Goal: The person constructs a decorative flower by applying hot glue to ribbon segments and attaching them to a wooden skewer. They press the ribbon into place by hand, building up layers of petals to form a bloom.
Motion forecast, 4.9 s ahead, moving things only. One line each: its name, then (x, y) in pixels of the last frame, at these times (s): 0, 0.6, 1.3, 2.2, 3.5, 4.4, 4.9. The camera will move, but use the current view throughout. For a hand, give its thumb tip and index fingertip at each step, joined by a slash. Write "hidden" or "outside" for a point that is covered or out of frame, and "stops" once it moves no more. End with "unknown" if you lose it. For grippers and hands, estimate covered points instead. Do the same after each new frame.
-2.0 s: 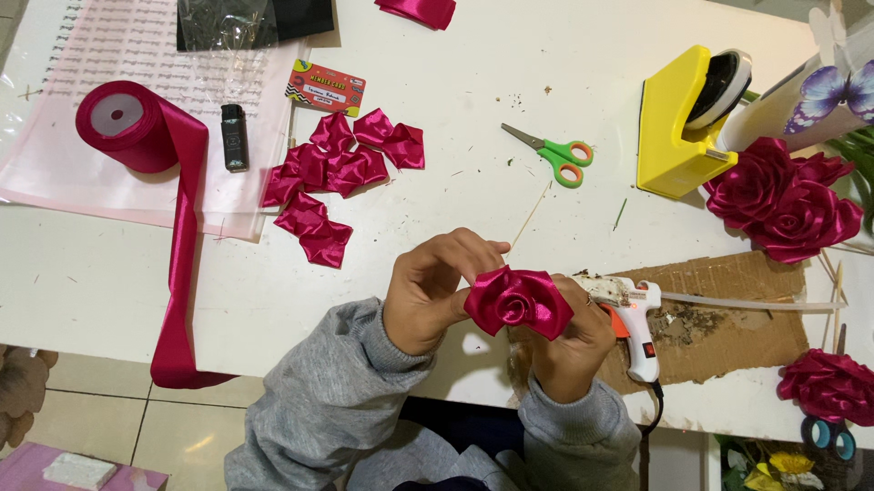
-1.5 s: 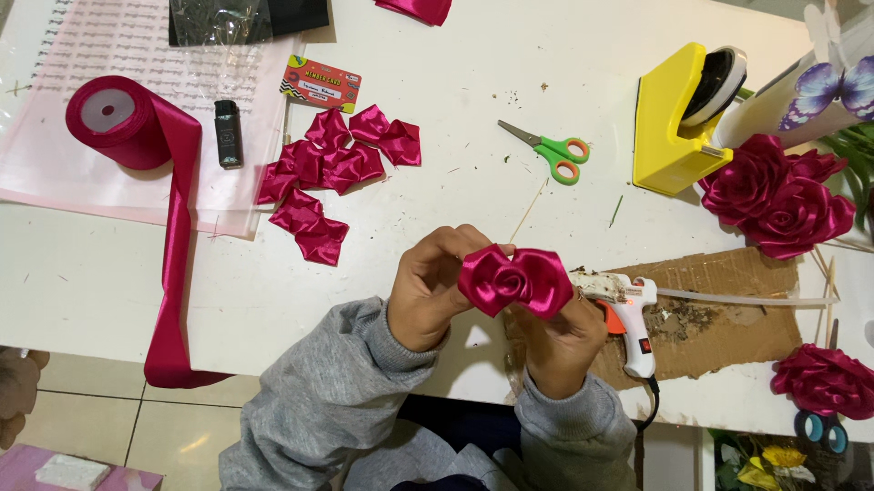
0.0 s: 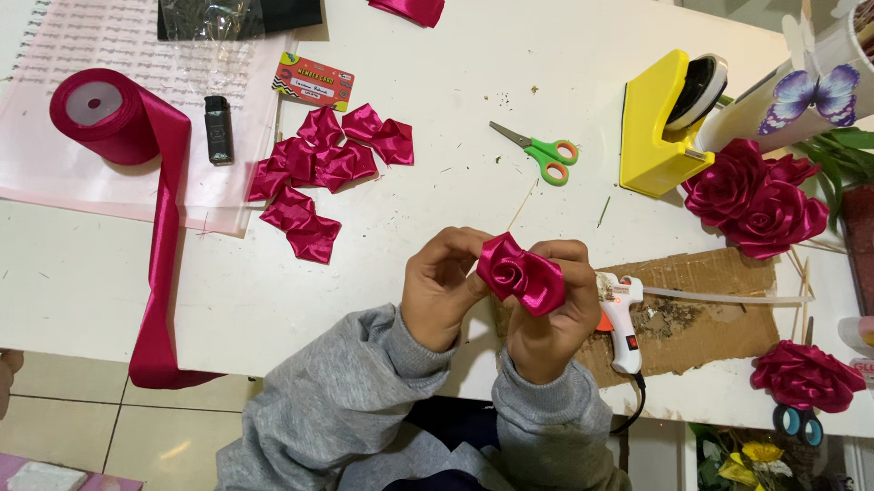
magenta ribbon rose on a wooden skewer: (518, 274) (530, 288) (522, 313) (534, 324) (532, 339) (532, 349) (539, 338)
left hand: (498, 272)/(490, 257) (522, 301)/(516, 258) (517, 306)/(511, 291) (517, 314)/(521, 302) (506, 327)/(513, 307) (499, 331)/(508, 312) (499, 320)/(509, 304)
right hand: (513, 282)/(531, 272) (524, 295)/(544, 284) (505, 311)/(542, 302) (516, 339)/(555, 321) (539, 360)/(565, 323) (522, 361)/(552, 333) (510, 352)/(550, 336)

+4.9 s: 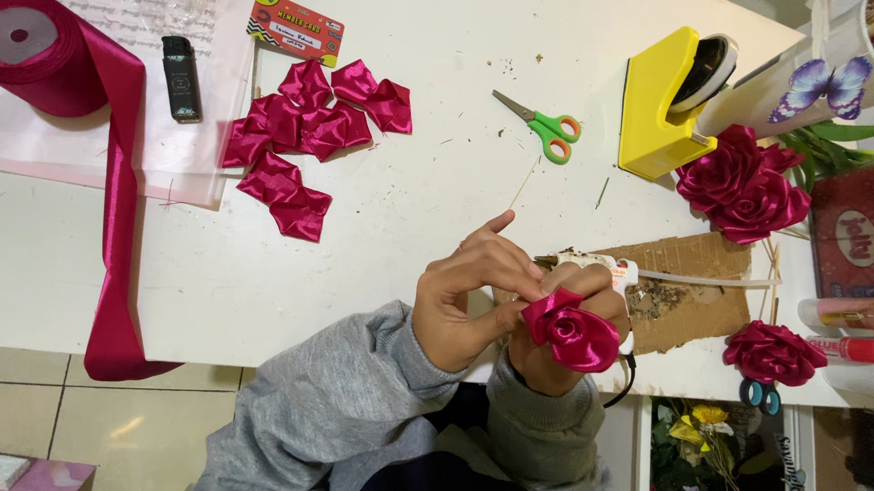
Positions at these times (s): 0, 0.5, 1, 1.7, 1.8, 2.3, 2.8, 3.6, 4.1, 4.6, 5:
magenta ribbon rose on a wooden skewer: (569, 330) (569, 331) (582, 328) (562, 340) (562, 340) (580, 330) (579, 327) (579, 319) (579, 321) (584, 318) (586, 325)
left hand: (539, 315)/(544, 296) (537, 311)/(539, 299) (544, 320)/(541, 297) (541, 317)/(539, 306) (541, 314)/(538, 305) (559, 303)/(557, 294) (562, 293)/(558, 284) (580, 346)/(593, 282) (589, 328)/(612, 281) (587, 323)/(569, 277) (585, 319)/(575, 290)
right hand: (531, 342)/(571, 325) (527, 319)/(573, 326) (559, 334)/(587, 325) (547, 343)/(565, 323) (543, 338)/(560, 317) (541, 322)/(565, 306) (552, 326)/(565, 306) (556, 319)/(568, 304) (571, 307)/(579, 307) (578, 320)/(588, 311) (573, 323)/(592, 314)

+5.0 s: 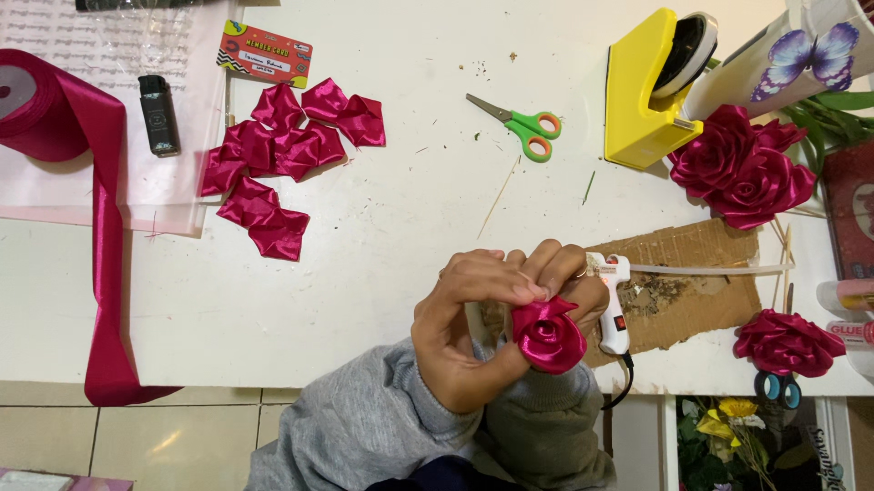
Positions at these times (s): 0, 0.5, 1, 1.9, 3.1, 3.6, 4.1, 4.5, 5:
magenta ribbon rose on a wooden skewer: (548, 334) (553, 334) (550, 341) (557, 340) (554, 346) (560, 346) (554, 344) (551, 342) (545, 339)
left hand: (539, 329)/(524, 301) (546, 329)/(525, 303) (546, 344)/(554, 287) (543, 340)/(528, 332) (537, 337)/(519, 350) (532, 343)/(520, 356) (532, 344)/(509, 365) (548, 355)/(498, 361) (509, 323)/(509, 303)
right hand: (542, 331)/(560, 320) (556, 316)/(560, 317) (583, 307)/(554, 312) (549, 324)/(560, 325) (540, 326)/(549, 329) (546, 308)/(552, 322) (544, 325)/(554, 326) (494, 362)/(552, 321) (495, 340)/(538, 318)

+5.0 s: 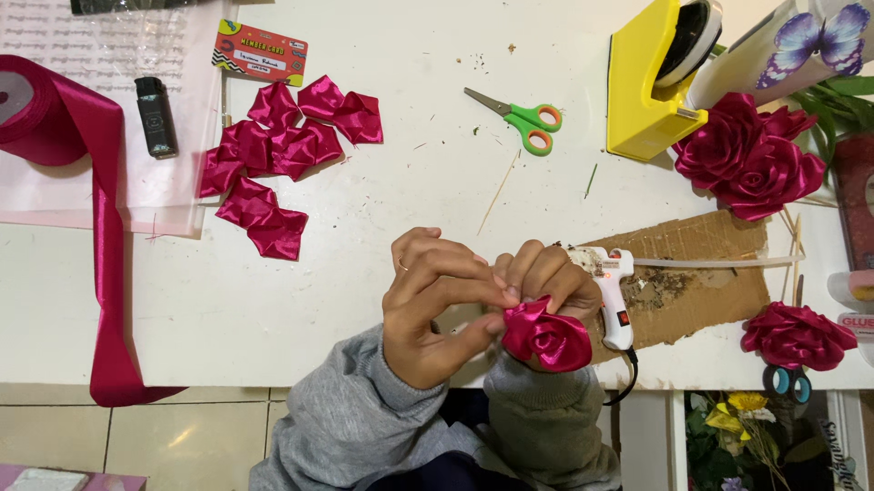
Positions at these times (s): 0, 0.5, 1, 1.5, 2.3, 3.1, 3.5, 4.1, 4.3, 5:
magenta ribbon rose on a wooden skewer: (546, 336) (544, 337) (544, 343) (525, 337) (522, 337) (515, 323) (526, 337) (522, 357) (520, 355) (502, 350)
left hand: (508, 321)/(508, 300) (517, 316)/(516, 307) (516, 319)/(509, 318) (520, 319)/(516, 304) (487, 306)/(504, 314) (491, 304)/(495, 296) (505, 325)/(502, 306) (508, 344)/(495, 329) (502, 341)/(491, 333) (505, 329)/(501, 320)
right hand: (496, 337)/(540, 314) (518, 331)/(547, 312) (528, 336)/(544, 318) (525, 356)/(554, 304) (550, 312)/(557, 323) (567, 327)/(562, 291) (518, 348)/(535, 312) (530, 376)/(540, 346) (531, 382)/(537, 349) (510, 334)/(520, 318)

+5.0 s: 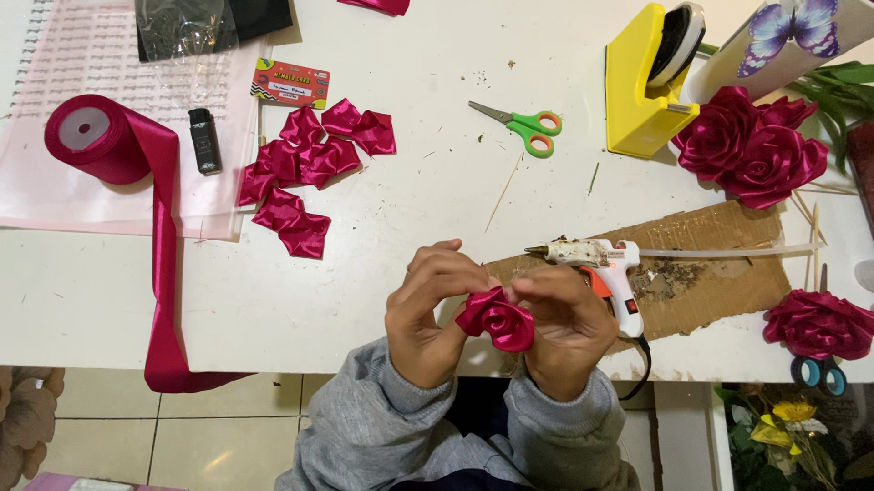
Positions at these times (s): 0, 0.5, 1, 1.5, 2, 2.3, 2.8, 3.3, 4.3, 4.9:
magenta ribbon rose on a wooden skewer: (497, 321) (504, 324) (505, 307) (508, 301) (510, 308) (514, 293) (512, 248) (491, 248) (433, 249) (416, 226)
left hand: (497, 298)/(493, 290) (498, 306)/(494, 301) (480, 286)/(484, 284) (483, 292)/(488, 272) (487, 282)/(486, 289) (489, 280)/(487, 276) (478, 258)/(476, 253) (467, 260)/(462, 248) (455, 267)/(446, 244) (438, 254)/(433, 224)
right hand: (505, 306)/(515, 294) (503, 321)/(516, 302) (500, 317)/(521, 294) (511, 308)/(521, 287) (511, 312)/(518, 290) (508, 292)/(515, 283) (507, 256)/(511, 248) (481, 269)/(498, 255) (469, 289)/(483, 270) (581, 302)/(629, 288)

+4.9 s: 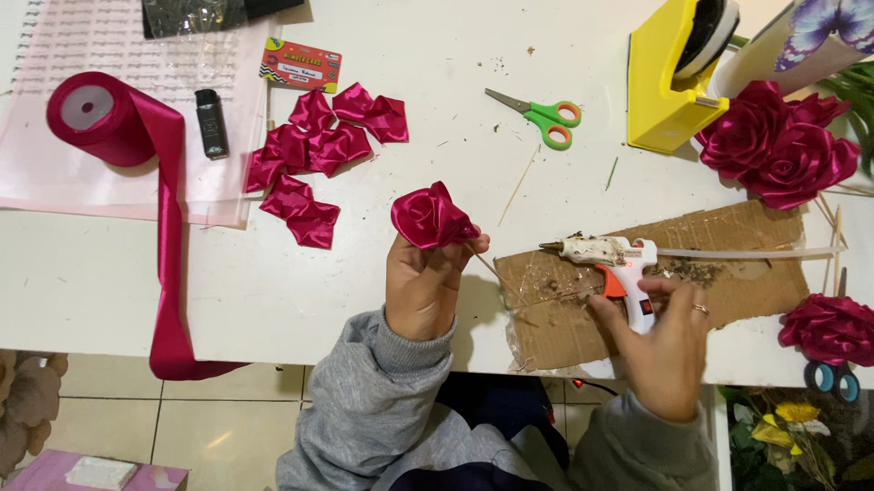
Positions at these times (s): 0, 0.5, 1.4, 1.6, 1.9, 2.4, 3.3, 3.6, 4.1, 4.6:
magenta ribbon rose on a wooden skewer: (432, 218) (420, 214) (470, 244) (473, 251) (475, 259) (476, 270) (477, 273) (479, 268) (470, 268) (454, 270)
white hot glue gun with orange trigger: (621, 258) (624, 260) (639, 283) (644, 287) (644, 290) (653, 297) (658, 270) (657, 262) (676, 276) (764, 310)
left hand: (455, 248)/(449, 217) (446, 241)/(443, 216) (488, 275)/(466, 229) (491, 277)/(468, 234) (501, 284)/(471, 240) (505, 292)/(476, 245) (508, 280)/(491, 260) (508, 286)/(495, 255) (496, 287)/(501, 256) (489, 280)/(494, 269)
right hand: (596, 301)/(646, 288) (606, 295)/(649, 282) (596, 307)/(687, 328) (592, 306)/(689, 331) (598, 310)/(687, 331) (606, 318)/(689, 339) (602, 313)/(689, 329) (608, 314)/(687, 327) (619, 315)/(702, 340) (699, 325)/(765, 349)

